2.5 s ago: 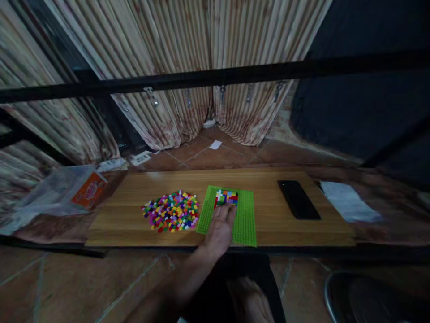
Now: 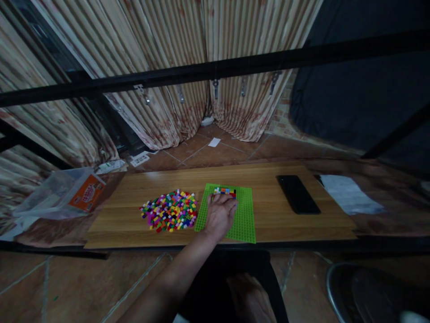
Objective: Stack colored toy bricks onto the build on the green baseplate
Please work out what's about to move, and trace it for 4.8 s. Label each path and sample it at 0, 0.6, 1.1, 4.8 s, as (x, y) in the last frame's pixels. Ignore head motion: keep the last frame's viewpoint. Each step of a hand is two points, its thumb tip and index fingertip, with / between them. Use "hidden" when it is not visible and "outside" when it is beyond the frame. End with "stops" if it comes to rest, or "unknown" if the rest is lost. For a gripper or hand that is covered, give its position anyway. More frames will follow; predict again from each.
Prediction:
left hand: (236, 207)/(240, 204) (233, 211)/(238, 202) (229, 216)/(237, 203) (205, 240)/(205, 237)

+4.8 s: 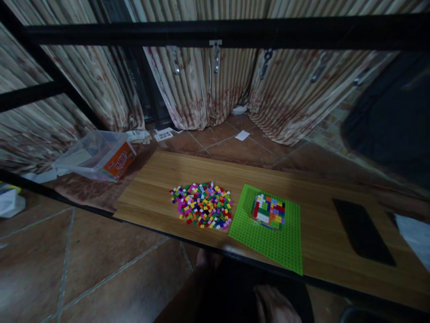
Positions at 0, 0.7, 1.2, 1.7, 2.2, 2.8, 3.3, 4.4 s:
small blue brick: hidden hidden (218, 217) (223, 215) (226, 207) (286, 237) (286, 225) (273, 215)

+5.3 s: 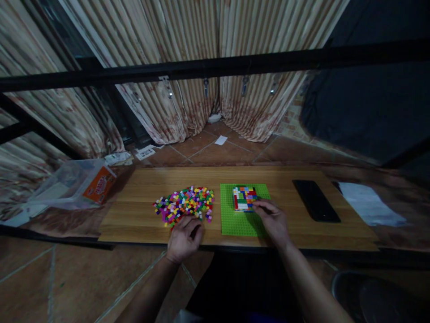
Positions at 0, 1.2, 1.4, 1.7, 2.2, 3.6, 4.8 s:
small pale brick: hidden hidden hidden hidden (208, 199) (256, 204) (255, 201)
right hand: (254, 206)/(253, 204) (210, 211)/(206, 210) (215, 197)/(207, 193) (214, 195)/(207, 195) (210, 200)/(207, 198) (259, 205)/(256, 204) (257, 200)/(257, 203)

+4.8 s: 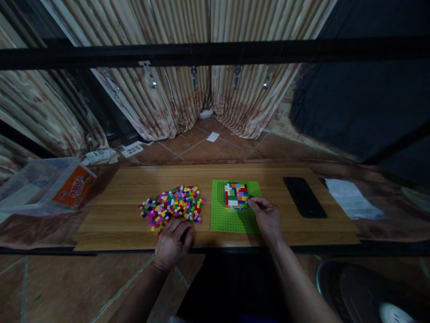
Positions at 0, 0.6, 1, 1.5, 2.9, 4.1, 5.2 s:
small yellow brick: hidden hidden hidden hidden (243, 216) (249, 206) (239, 204)
right hand: (248, 200)/(249, 202) (250, 199)/(250, 202) (260, 206)/(257, 208) (208, 222)/(201, 221) (245, 216)/(244, 213) (250, 204)/(251, 206) (242, 202)/(241, 203)

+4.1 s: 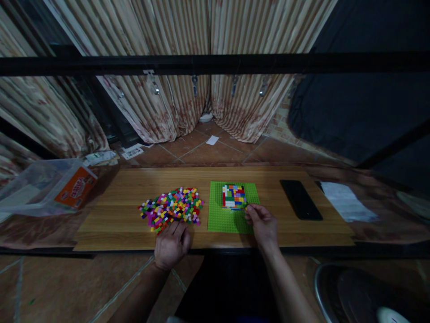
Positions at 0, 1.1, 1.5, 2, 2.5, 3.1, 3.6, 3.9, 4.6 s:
small yellow brick: (247, 208) (237, 206) (237, 205) (237, 205) hidden hidden hidden hidden hidden
right hand: (248, 206)/(249, 208) (240, 204)/(239, 205) (239, 203)/(239, 203) (238, 203)/(240, 202) (248, 210)/(248, 210) (205, 212)/(200, 206) (202, 207)/(198, 208) (203, 208)/(197, 205) (201, 210)/(197, 208)

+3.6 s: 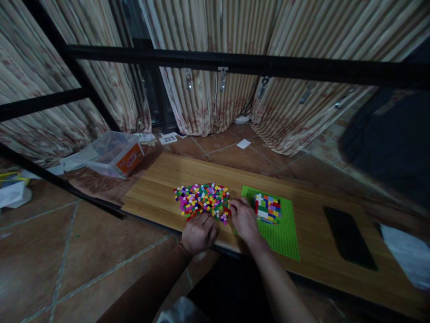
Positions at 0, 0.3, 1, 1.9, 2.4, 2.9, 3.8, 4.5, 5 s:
small yellow brick: hidden hidden hidden hidden hidden (229, 209) (253, 223) (283, 221) (278, 217)
right hand: (232, 207)/(227, 206) (232, 208)/(226, 203) (231, 209)/(227, 205) (234, 207)/(230, 203) (236, 209)/(233, 208) (231, 207)/(228, 208) (255, 223)/(250, 219) (284, 221)/(281, 221) (278, 217)/(278, 217)

